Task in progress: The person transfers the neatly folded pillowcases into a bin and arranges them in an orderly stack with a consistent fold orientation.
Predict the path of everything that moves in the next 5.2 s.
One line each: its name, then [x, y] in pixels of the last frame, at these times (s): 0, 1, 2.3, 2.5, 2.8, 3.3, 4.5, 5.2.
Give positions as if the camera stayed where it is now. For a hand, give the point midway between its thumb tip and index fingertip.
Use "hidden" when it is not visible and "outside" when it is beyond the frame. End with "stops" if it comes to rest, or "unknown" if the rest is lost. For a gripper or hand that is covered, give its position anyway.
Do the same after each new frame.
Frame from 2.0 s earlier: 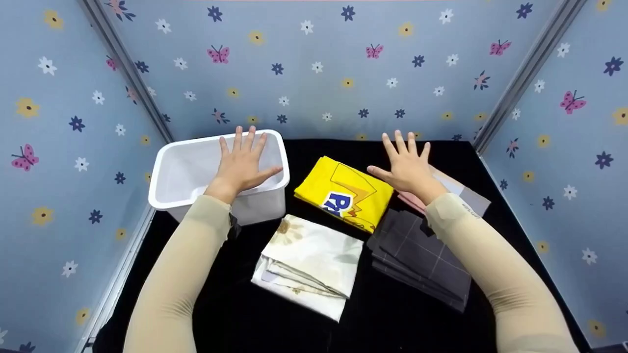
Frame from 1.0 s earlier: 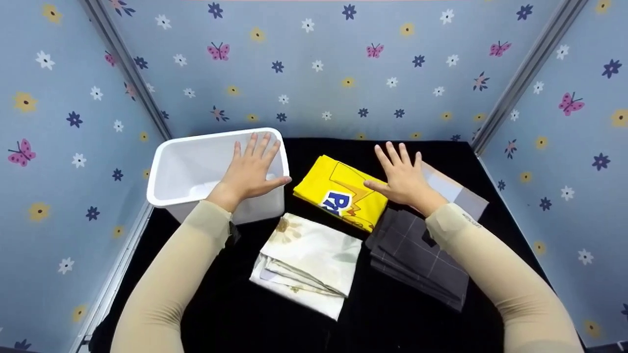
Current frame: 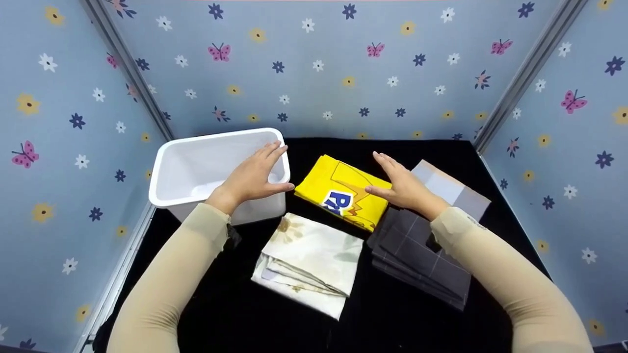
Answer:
left hand: [284, 162] [294, 168] [303, 203] [301, 205] [298, 209] [297, 214] [295, 222] [293, 227]
right hand: [362, 166] [358, 174] [345, 198] [343, 201] [342, 206] [338, 216] [334, 234] [337, 243]

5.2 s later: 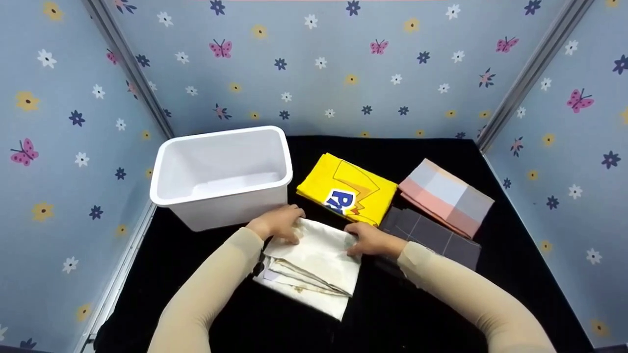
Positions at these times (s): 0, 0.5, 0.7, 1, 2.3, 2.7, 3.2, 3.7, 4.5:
white floral pillowcase: [310, 265] [310, 265] [311, 265] [313, 262] [327, 240] [330, 228] [331, 217] [332, 207] [332, 200]
left hand: [295, 226] [291, 227] [286, 229] [283, 226] [290, 213] [291, 202] [292, 188] [295, 176] [303, 166]
right hand: [339, 243] [339, 241] [339, 241] [341, 238] [356, 213] [360, 202] [363, 189] [365, 177] [359, 189]

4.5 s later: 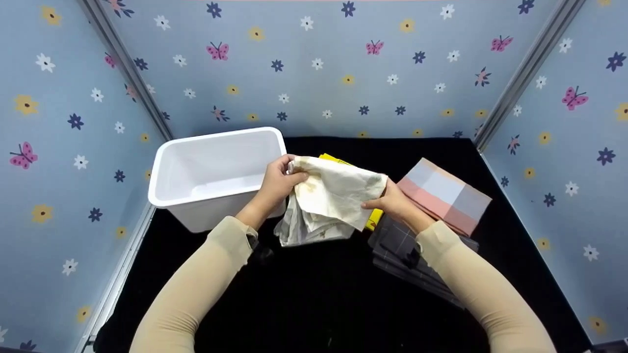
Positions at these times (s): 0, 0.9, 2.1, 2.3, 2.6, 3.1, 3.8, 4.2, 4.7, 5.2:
white floral pillowcase: [329, 199] [343, 188] [354, 190] [352, 189] [348, 188] [340, 188] [324, 174] [314, 168] [300, 160] [284, 157]
left hand: [300, 166] [296, 163] [312, 192] [307, 184] [302, 181] [296, 175] [275, 159] [264, 153] [250, 147] [234, 145]
right hand: [356, 188] [368, 163] [374, 157] [374, 158] [371, 157] [364, 167] [354, 158] [345, 152] [333, 146] [317, 141]

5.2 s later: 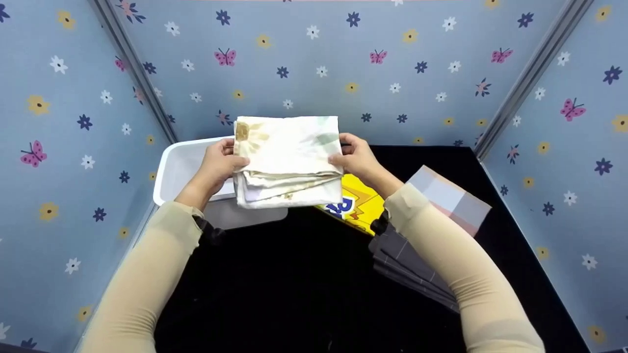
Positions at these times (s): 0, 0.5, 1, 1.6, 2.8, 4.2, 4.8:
white floral pillowcase: [289, 161] [273, 160] [260, 155] [236, 144] [229, 151] [239, 177] [239, 177]
left hand: [240, 148] [225, 148] [208, 144] [189, 136] [178, 153] [193, 160] [222, 153]
right hand: [321, 146] [309, 147] [296, 144] [280, 136] [265, 151] [278, 152] [296, 149]

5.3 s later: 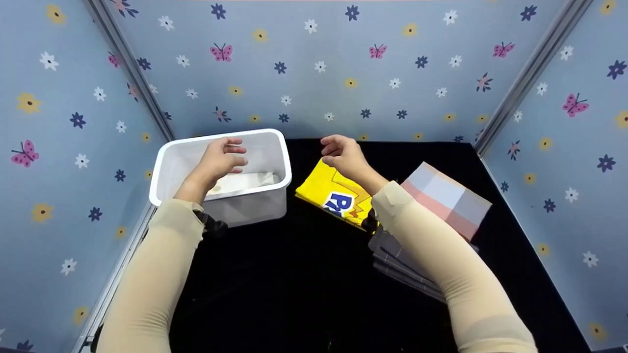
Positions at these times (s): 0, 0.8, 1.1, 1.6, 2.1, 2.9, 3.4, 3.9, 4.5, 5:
left hand: [239, 147] [263, 149] [273, 152] [288, 154] [298, 161] [309, 184] [308, 194] [304, 194] stops
right hand: [314, 147] [340, 153] [348, 156] [360, 164] [364, 171] [368, 186] [369, 194] [372, 200] stops

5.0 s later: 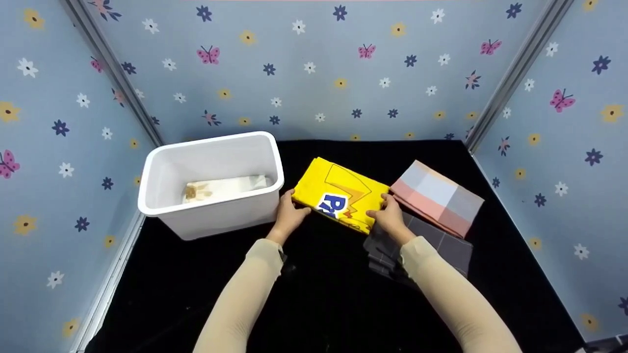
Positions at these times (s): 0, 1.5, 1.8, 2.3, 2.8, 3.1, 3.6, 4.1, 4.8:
yellow cartoon-print pillowcase: [339, 194] [340, 192] [341, 189] [348, 185] [351, 186] [354, 184] [356, 187] [357, 200] [360, 200]
left hand: [294, 194] [296, 194] [297, 193] [297, 193] [300, 193] [302, 192] [306, 186] [314, 191] [313, 201]
right hand: [368, 198] [364, 190] [367, 182] [368, 170] [367, 169] [372, 167] [373, 166] [373, 174] [389, 171]

